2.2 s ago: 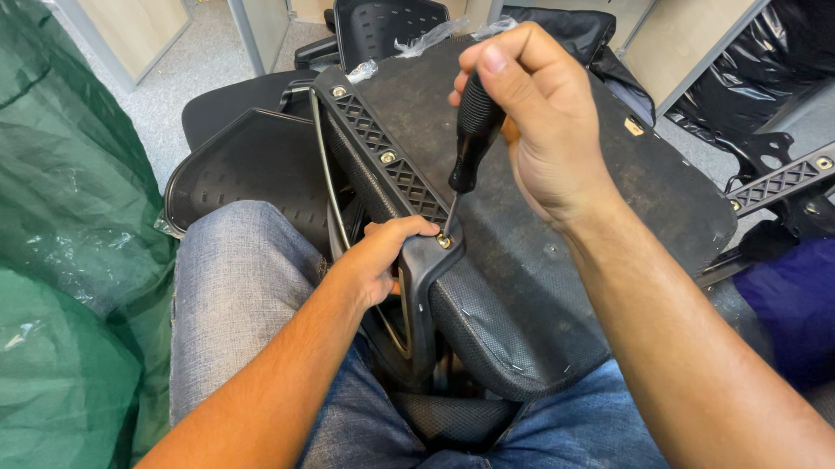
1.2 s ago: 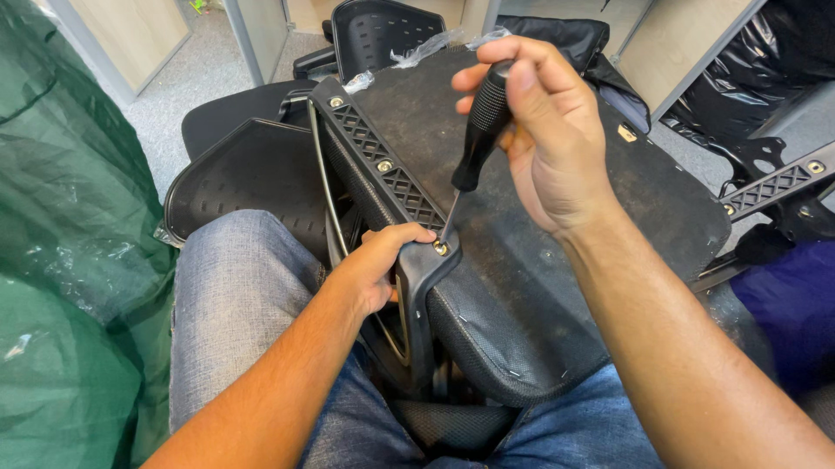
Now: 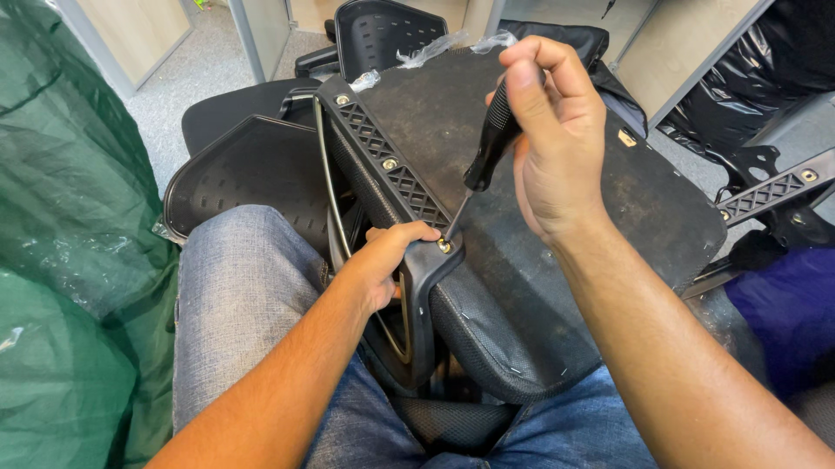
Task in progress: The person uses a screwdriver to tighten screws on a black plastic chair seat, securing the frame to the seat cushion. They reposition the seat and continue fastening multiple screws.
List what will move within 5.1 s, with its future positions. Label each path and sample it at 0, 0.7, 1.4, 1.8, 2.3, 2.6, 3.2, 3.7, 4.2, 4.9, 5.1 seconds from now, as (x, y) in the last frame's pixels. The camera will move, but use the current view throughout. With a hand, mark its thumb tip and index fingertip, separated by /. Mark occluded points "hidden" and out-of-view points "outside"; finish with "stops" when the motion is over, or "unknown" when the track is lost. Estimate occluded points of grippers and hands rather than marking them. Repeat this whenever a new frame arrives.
left hand: (436, 231)/(405, 239) (438, 232)/(412, 240) (438, 233)/(425, 242) stops
right hand: (532, 64)/(510, 65) (504, 72)/(500, 58) (517, 68)/(494, 46) (515, 61)/(500, 49) (529, 52)/(501, 46) (555, 44)/(497, 45) (554, 43)/(502, 46) (553, 42)/(499, 37) (566, 48)/(507, 38) (549, 46)/(498, 43) (558, 45)/(503, 38)

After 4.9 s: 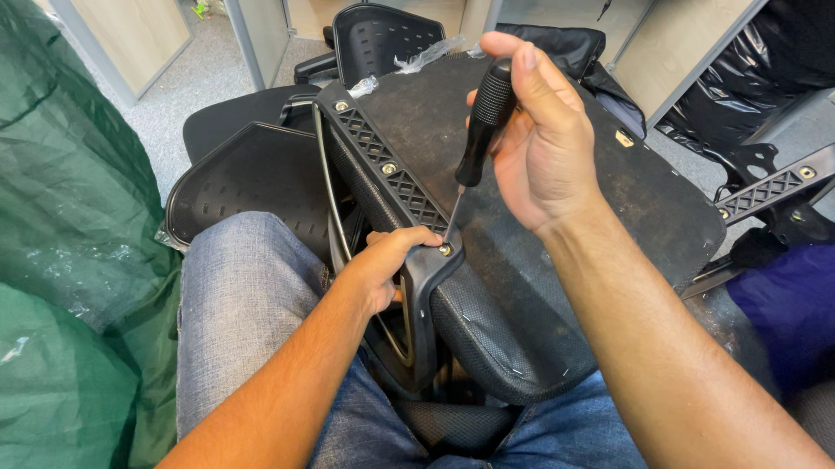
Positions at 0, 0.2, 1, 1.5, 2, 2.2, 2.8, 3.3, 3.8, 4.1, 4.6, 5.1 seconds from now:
black-handled screwdriver: (478, 145) (480, 145) (484, 142) (481, 141) (481, 144) (483, 143) (493, 137) (490, 139) (491, 146) (488, 144) (481, 139) (474, 141)
left hand: (436, 237)/(430, 246) (437, 237)/(428, 246) (437, 237)/(429, 248) (437, 237)/(428, 246) (437, 236)/(427, 247) (437, 237)/(421, 246) (435, 240)/(391, 244) (435, 243)/(411, 248) (435, 245)/(395, 245) (433, 246)/(395, 246) (432, 245)/(398, 241) (432, 243)/(401, 243)
right hand: (537, 48)/(488, 45) (545, 46)/(492, 41) (533, 47)/(494, 32) (531, 44)/(495, 39) (533, 42)/(490, 43) (550, 36)/(493, 42) (568, 38)/(514, 35) (564, 37)/(511, 43) (549, 46)/(516, 56) (564, 40)/(507, 49) (544, 35)/(500, 45) (511, 41)/(489, 41)

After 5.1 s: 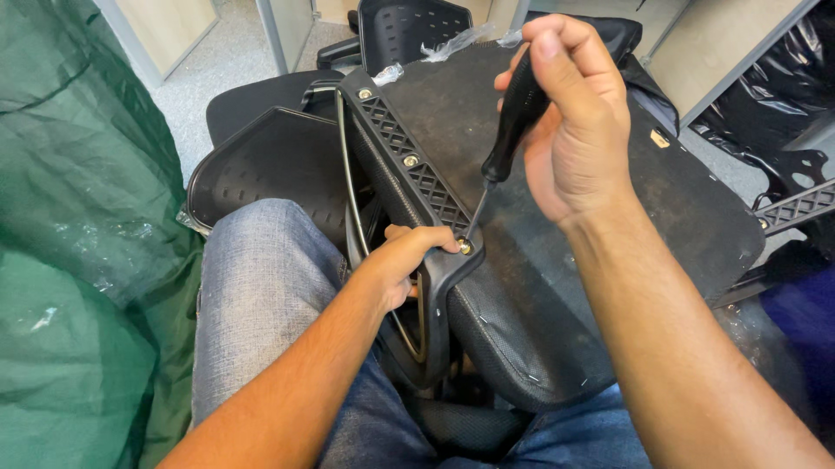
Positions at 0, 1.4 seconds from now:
right hand: (558, 37)/(532, 35) (590, 22)/(510, 42)

